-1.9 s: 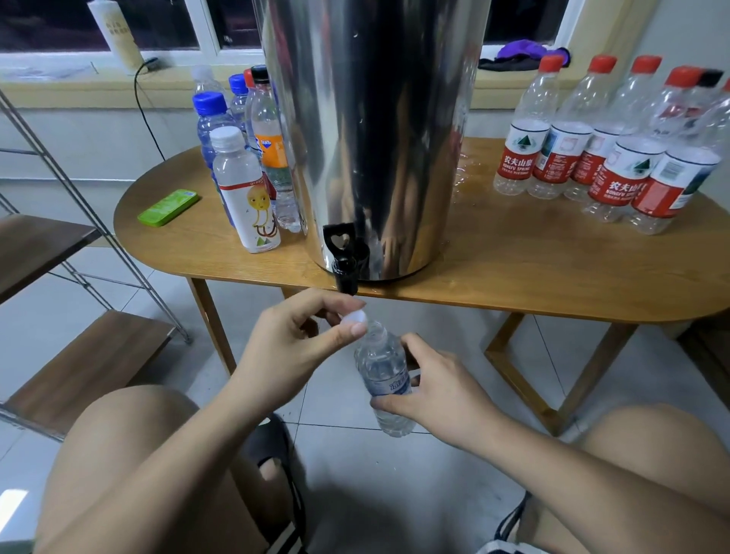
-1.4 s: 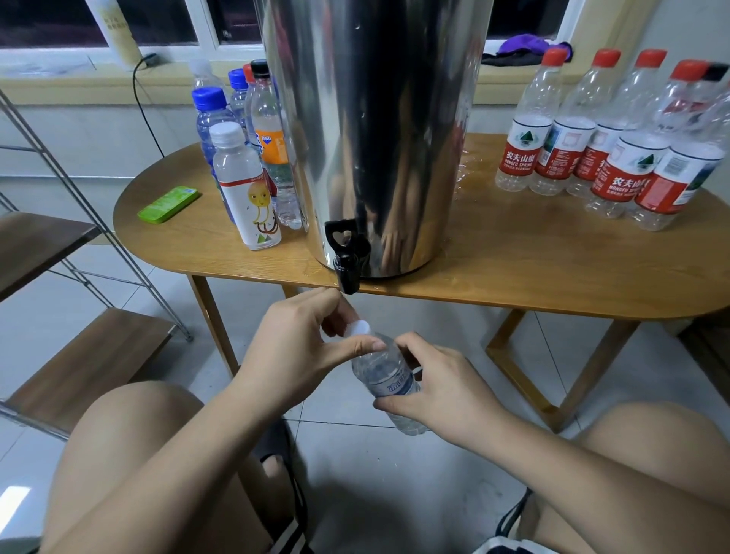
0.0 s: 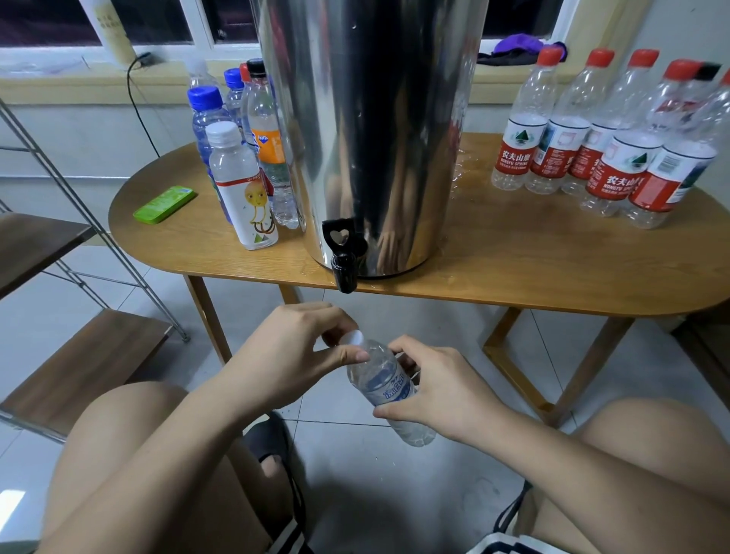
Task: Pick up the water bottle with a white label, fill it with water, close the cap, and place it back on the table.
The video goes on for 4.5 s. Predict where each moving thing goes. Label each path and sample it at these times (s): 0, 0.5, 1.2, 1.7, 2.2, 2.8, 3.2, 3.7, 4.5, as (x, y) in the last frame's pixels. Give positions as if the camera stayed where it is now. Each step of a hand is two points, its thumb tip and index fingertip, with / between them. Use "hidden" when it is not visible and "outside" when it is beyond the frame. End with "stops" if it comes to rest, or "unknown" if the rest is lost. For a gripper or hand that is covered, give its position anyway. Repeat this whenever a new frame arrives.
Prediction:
clear bottle with white and blue label: (386, 386) (388, 384) (396, 360) (393, 344) (248, 259) (240, 185) (251, 175) stops
white bottle cap: (352, 339) (359, 338) (396, 297) (415, 278) (213, 182) (211, 107) (227, 98) stops
clear bottle with red label: (671, 171) (671, 171) (671, 171) (671, 171) (671, 171) (671, 171) (671, 171) (671, 171) (690, 154)
red bottle cap: (727, 78) (727, 78) (727, 78) (727, 78) (727, 78) (727, 78) (727, 78) (727, 78) outside
left hand: (369, 353)/(355, 336) (375, 356)/(362, 337) (379, 399)/(372, 335) (392, 380)/(390, 344) (278, 292)/(260, 258) (266, 213)/(235, 192) (279, 205)/(242, 189) (309, 285)/(298, 281) (389, 329)/(385, 333)
right hand: (373, 414)/(389, 361) (378, 412)/(388, 361) (380, 380)/(399, 332) (386, 368)/(402, 310) (399, 348)/(405, 320) (396, 355)/(399, 330) (397, 352)/(400, 332) (465, 273)/(470, 263) (652, 182)/(712, 163)

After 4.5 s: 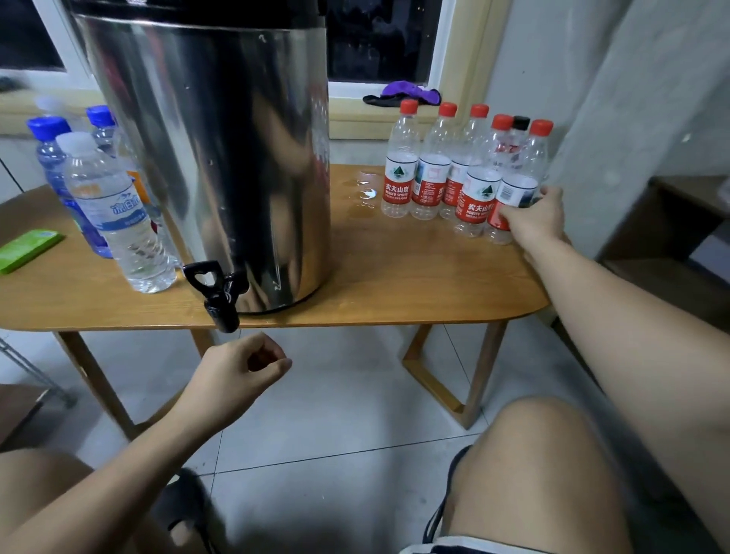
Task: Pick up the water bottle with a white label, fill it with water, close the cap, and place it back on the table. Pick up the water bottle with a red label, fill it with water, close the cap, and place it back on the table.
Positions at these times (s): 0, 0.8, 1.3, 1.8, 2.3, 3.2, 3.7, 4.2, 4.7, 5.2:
clear bottle with red label: (519, 186) (452, 229) (291, 384) (285, 409) (305, 425) (293, 404) (279, 399) (256, 393) stops
red bottle cap: (541, 127) (484, 144) (274, 307) (259, 342) (256, 372) (248, 377) (164, 309) (173, 299) (172, 305) (172, 305)
left hand: (286, 361)/(281, 366) (281, 362)/(275, 366) (261, 352)/(269, 353) (272, 360)/(275, 348) (263, 384)/(276, 357) (254, 393)/(264, 358) (185, 313)/(176, 301) (185, 297)/(171, 273) (212, 297)/(206, 260) (227, 307)/(218, 284)
right hand: (498, 208)/(537, 192) (424, 256)/(458, 226) (291, 420)/(309, 372) (285, 429)/(294, 374) (293, 440)/(297, 368) (291, 427)/(299, 365) (270, 414)/(287, 361) (246, 409)/(268, 360) stops

